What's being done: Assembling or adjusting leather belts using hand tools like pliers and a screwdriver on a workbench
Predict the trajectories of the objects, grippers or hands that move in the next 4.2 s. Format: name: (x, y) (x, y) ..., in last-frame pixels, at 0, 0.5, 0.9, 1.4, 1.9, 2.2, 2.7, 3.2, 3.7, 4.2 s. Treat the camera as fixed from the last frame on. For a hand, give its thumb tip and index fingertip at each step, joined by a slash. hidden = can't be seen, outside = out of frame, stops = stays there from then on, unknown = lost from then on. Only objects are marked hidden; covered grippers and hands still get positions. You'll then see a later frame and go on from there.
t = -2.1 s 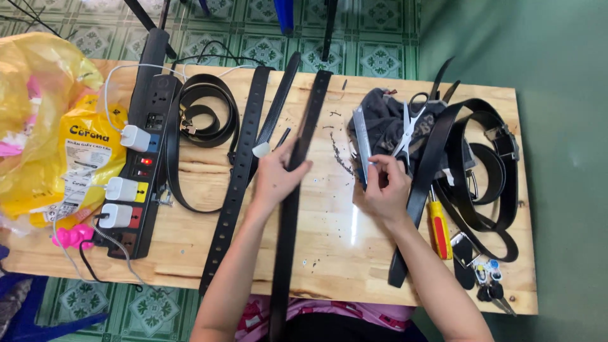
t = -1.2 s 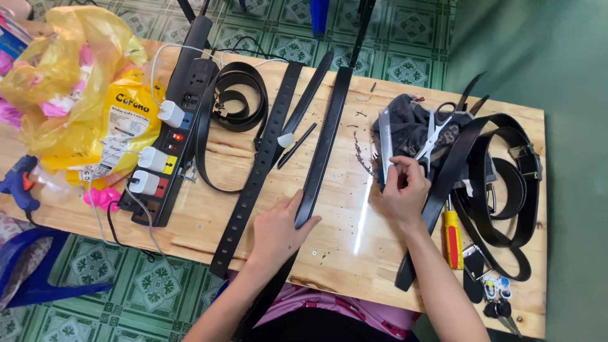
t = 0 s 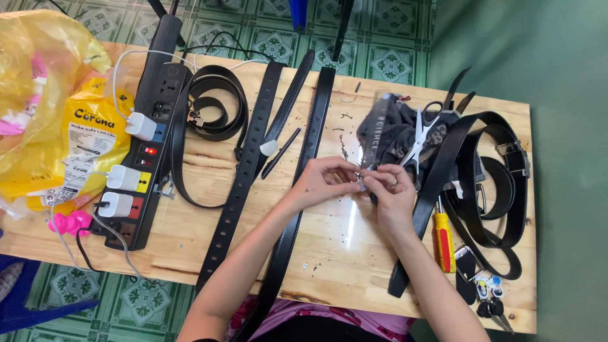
clear plastic ruler printed SCIENCE: (375, 143) (367, 139) (351, 152) (337, 167) (370, 152) (360, 156) (365, 146) (355, 146) (339, 137) (343, 137)
left hand: (360, 189)/(361, 172) (355, 182)/(355, 178) (352, 178)/(351, 175) (335, 154)/(332, 152) (331, 152)/(330, 150) (341, 169)/(338, 175) (344, 183)/(353, 166) (351, 178)/(352, 172) (342, 167)/(343, 164) (345, 167)/(344, 163)
right hand: (366, 177)/(379, 169) (359, 180)/(367, 163) (357, 184)/(369, 161) (359, 194)/(365, 162) (386, 183)/(388, 155) (378, 184)/(382, 160) (366, 184)/(389, 153) (357, 185)/(375, 156) (357, 181)/(357, 176) (362, 177)/(366, 164)

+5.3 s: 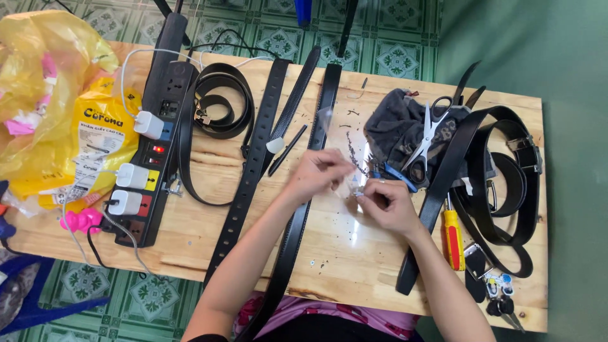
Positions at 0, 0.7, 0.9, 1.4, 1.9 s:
clear plastic ruler printed SCIENCE: (340, 154) (399, 133) (388, 134) (381, 138) (390, 128)
left hand: (353, 169)/(353, 168) (350, 158)/(351, 165) (351, 172)/(357, 163) (349, 168)/(353, 168) (312, 152)/(310, 141)
right hand: (356, 194)/(366, 206) (419, 184)/(416, 194) (416, 183)/(412, 192) (407, 182)/(402, 190) (395, 172)/(389, 166)

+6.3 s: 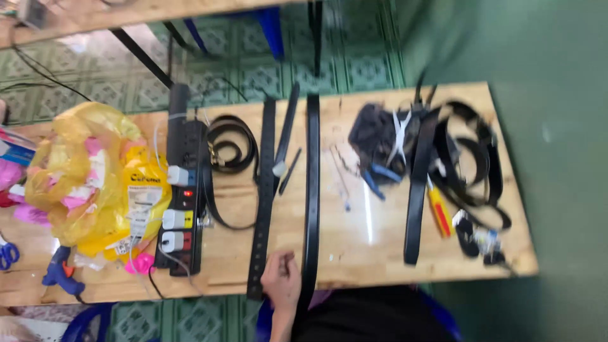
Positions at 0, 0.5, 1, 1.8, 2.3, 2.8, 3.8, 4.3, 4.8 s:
black leather belt strap with stitched edges: (312, 228) (312, 227) (313, 226) (318, 217) (324, 212) (331, 204) (343, 202) (336, 203) (335, 202)
clear plastic ruler printed SCIENCE: (340, 179) (340, 179) (340, 179) (341, 174) (358, 167) (352, 174) (342, 186) (335, 191) (334, 189)
left hand: (288, 262)/(293, 257) (305, 254)/(302, 247) (322, 234)/(309, 216) (311, 159)/(311, 146) (323, 160)/(320, 149) (335, 165)/(331, 150) (337, 168)/(338, 153) (335, 158)/(334, 151) (337, 157)/(333, 151)

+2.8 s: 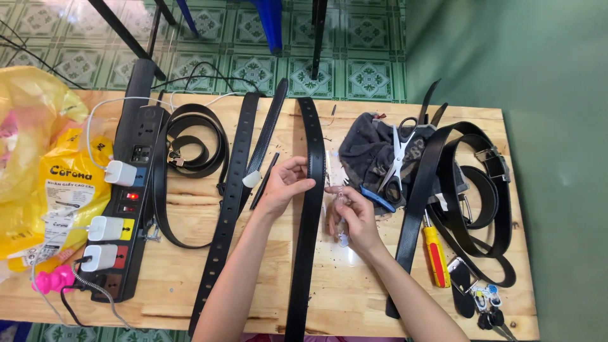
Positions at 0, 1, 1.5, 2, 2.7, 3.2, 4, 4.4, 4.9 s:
black leather belt strap with stitched edges: (308, 228) (324, 227) (314, 227) (314, 226) (320, 224) stops
clear plastic ruler printed SCIENCE: (338, 195) (324, 208) (315, 213) (314, 210) (321, 213) (316, 211) (316, 209) (321, 217) (321, 217)
right hand: (337, 205)/(326, 191) (322, 208)/(331, 180) (315, 215)/(324, 182) (319, 213)/(326, 195) (319, 211)/(328, 183) (319, 209)/(324, 188) (325, 203)/(324, 187) (334, 200)/(326, 190) (331, 201)/(331, 177)

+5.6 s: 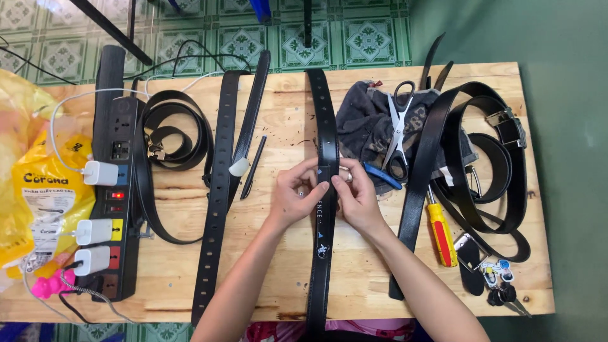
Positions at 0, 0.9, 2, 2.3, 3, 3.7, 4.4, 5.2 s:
clear plastic ruler printed SCIENCE: (322, 212) (324, 208) (320, 204) stops
left hand: (327, 184)/(325, 157) (330, 181)/(320, 158) (324, 177)/(316, 153) (323, 175)/(314, 150) (324, 173)/(311, 150) stops
right hand: (339, 178)/(333, 162) (340, 174)/(334, 161) (330, 186)/(331, 152) (323, 191)/(327, 149) (334, 182)/(332, 147) stops

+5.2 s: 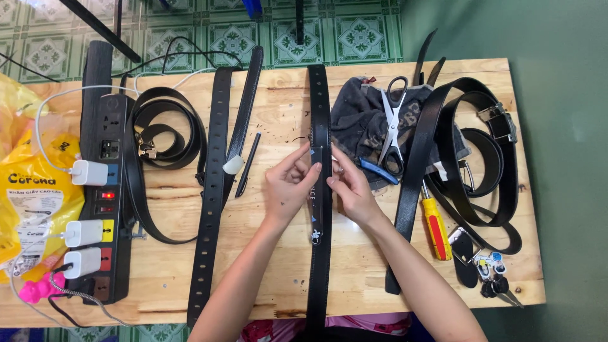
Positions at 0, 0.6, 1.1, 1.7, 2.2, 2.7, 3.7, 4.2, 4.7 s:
black leather belt strap with stitched edges: (321, 203) (318, 201) (307, 203) (309, 201) (315, 199) (320, 202) (327, 198) (330, 201) (330, 208)
clear plastic ruler printed SCIENCE: (316, 196) (311, 191) (302, 185) (305, 187) (311, 190) (315, 195) (321, 199) stops
left hand: (318, 165)/(308, 143) (314, 158)/(310, 141) (303, 151)/(298, 133) (308, 153)/(303, 137) (308, 157)/(298, 134) (314, 163)/(304, 140) (325, 168)/(316, 148) (327, 169)/(320, 145) (329, 175)/(333, 148)
right hand: (330, 176)/(327, 140) (323, 186)/(318, 151) (314, 197)/(306, 164) (314, 188)/(310, 167) (328, 177)/(326, 146) (324, 171)/(323, 148) (336, 170)/(339, 158) (336, 165)/(343, 157) (336, 165)/(343, 157)

